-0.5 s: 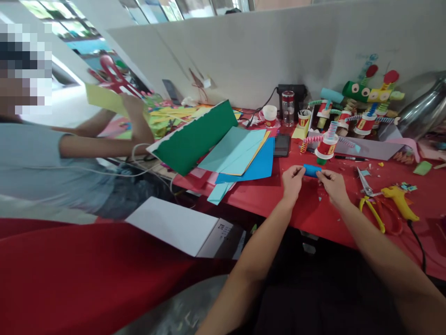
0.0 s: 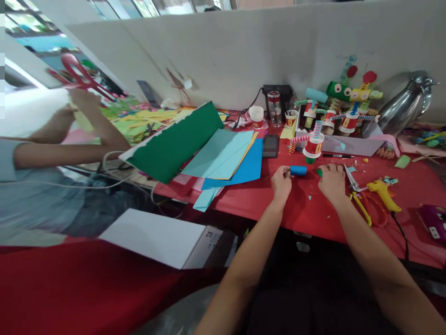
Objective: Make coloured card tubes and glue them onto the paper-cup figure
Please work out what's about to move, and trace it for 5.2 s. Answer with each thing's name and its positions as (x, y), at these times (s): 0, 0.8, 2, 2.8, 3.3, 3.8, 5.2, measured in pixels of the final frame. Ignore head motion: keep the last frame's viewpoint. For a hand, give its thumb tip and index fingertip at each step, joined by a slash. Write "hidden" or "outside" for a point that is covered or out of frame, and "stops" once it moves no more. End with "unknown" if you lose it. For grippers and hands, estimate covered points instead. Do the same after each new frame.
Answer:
blue card tube: (298, 170) (298, 178) (298, 177) (303, 172) (308, 168) (301, 172) (296, 172)
yellow card strip: hidden (250, 167) (244, 169) (290, 183) (297, 188) stops
stack of light blue, yellow and blue card sheets: (225, 155) (218, 150) (222, 153) stops
left hand: (288, 172)/(289, 169) (209, 156)/(219, 146) (229, 182)/(237, 170) (304, 205)/(293, 191) (286, 177)/(283, 173) (294, 160)/(298, 166) (303, 177)/(297, 164)
right hand: (321, 178)/(315, 170) (303, 180)/(297, 173) (300, 182)/(298, 172) (304, 178)/(302, 168) (308, 171)/(307, 164) (305, 172)/(306, 167) (300, 175)/(303, 164)

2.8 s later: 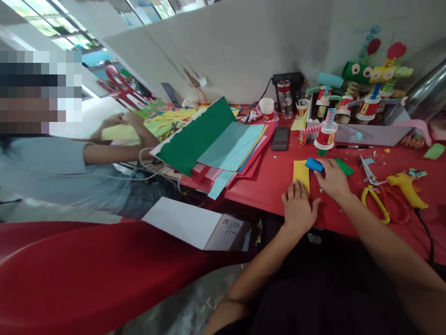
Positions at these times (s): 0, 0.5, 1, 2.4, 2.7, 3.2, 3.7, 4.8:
blue card tube: (314, 165) (320, 160) (312, 164) (307, 164) (304, 163) (310, 166) (311, 163) hidden
yellow card strip: (301, 176) (309, 181) (313, 180) (310, 181) (304, 175) (306, 168) (310, 164) (313, 161)
left hand: (315, 198)/(304, 183) (297, 170)/(294, 166) (305, 152)/(309, 158) (314, 169)/(308, 156) (311, 168)/(305, 157) (310, 166)/(308, 161) (308, 163)/(311, 159) (311, 165)/(303, 156)
right hand: (316, 171)/(314, 160) (320, 163)/(319, 156) (316, 164)/(318, 158) (311, 167)/(315, 156) (318, 169)/(312, 158) (314, 169)/(311, 170) (316, 163)/(318, 166) (318, 163)/(322, 152)

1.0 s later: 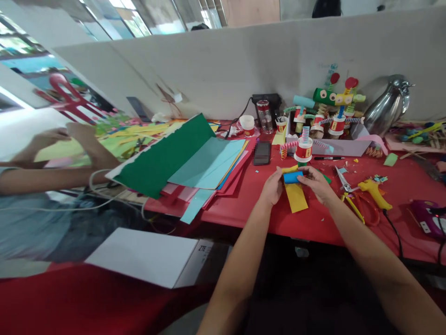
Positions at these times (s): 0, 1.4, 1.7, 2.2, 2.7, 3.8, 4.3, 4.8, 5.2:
yellow card strip: (295, 193) (292, 194) (286, 189) (287, 182) (291, 177) (294, 174) stops
left hand: (285, 166)/(289, 171) (294, 182)/(288, 170) (292, 181)/(285, 171) (290, 179)/(288, 175) (288, 177)/(292, 172) (292, 178)/(283, 170) (290, 177)/(287, 177) stops
right hand: (296, 177)/(298, 171) (292, 180)/(295, 169) (299, 181)/(292, 171) (294, 181)/(292, 183) (296, 176)/(298, 179) (298, 176)/(300, 165) (297, 175)/(301, 174) (301, 177)/(301, 180) (302, 176)/(300, 180)

